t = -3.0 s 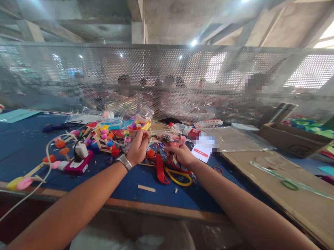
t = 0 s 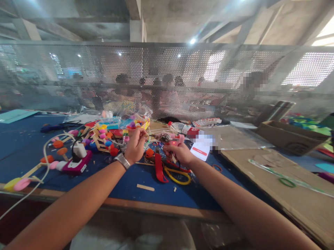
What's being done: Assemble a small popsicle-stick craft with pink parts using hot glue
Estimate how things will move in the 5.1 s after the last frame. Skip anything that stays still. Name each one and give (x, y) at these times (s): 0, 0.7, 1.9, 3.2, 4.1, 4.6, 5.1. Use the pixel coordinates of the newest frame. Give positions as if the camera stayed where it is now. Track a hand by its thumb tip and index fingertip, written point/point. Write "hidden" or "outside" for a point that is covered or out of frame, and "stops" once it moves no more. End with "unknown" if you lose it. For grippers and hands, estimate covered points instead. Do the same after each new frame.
pink hot glue gun: (175, 141) (173, 140) (166, 141) (177, 134) (177, 133) (177, 133) (176, 135)
left hand: (146, 136)/(146, 136) (145, 135)/(145, 136) (144, 134)/(144, 133) (154, 141)/(154, 141) (160, 146)/(156, 141) (162, 148)/(157, 141) (157, 142)/(154, 140)
right hand: (163, 148)/(168, 154) (164, 144)/(168, 149) (159, 155)/(155, 150) (163, 143)/(168, 138) (163, 143)/(167, 139) (163, 140)/(166, 138) (164, 142)/(164, 139)

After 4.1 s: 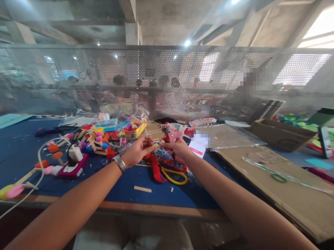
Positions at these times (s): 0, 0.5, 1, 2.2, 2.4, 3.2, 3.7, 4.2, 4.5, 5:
pink hot glue gun: (173, 134) (173, 135) (171, 137) (170, 140) stops

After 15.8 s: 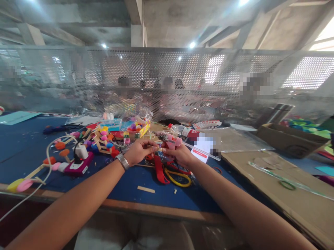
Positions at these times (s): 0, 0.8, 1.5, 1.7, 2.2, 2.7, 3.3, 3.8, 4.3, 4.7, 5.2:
small popsicle-stick frame: (160, 149) (161, 149) (160, 149) (160, 149) (160, 149) (160, 148) (160, 147) (159, 143) (152, 140) (156, 142) (157, 143)
left hand: (161, 150)/(158, 148) (161, 150)/(158, 148) (161, 150)/(158, 148) (161, 151)/(158, 148) (161, 150)/(158, 148) (161, 150)/(158, 148) (160, 148)/(157, 146) (159, 144)/(156, 141) (154, 138)/(150, 136) (161, 151)/(155, 136) (159, 148)/(155, 135)

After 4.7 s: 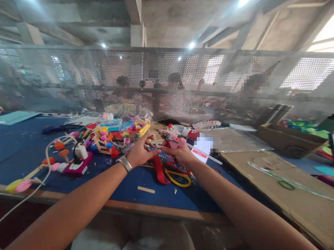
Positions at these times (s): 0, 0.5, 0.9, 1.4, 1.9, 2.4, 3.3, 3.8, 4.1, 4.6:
pink hot glue gun: (174, 142) (175, 142) (180, 136) (179, 136) (179, 137) (177, 138) (179, 138) (183, 137) stops
small popsicle-stick frame: (156, 142) (157, 144) (161, 147) (166, 154) (164, 153) (160, 146) (158, 143) (159, 141) stops
left hand: (161, 151)/(155, 136) (159, 149)/(155, 135) (162, 156)/(161, 137) (163, 165)/(169, 147) (163, 164)/(167, 145) (160, 155)/(159, 137) (156, 144)/(151, 143) (154, 140)/(152, 142) (152, 138)/(151, 143) (155, 141)/(153, 146)
right hand: (161, 149)/(164, 146) (161, 149)/(163, 146) (170, 136)/(171, 139) (167, 139)/(169, 141) (166, 141)/(168, 142) (165, 139)/(165, 143) (165, 139)/(168, 143) (168, 139)/(171, 140) stops

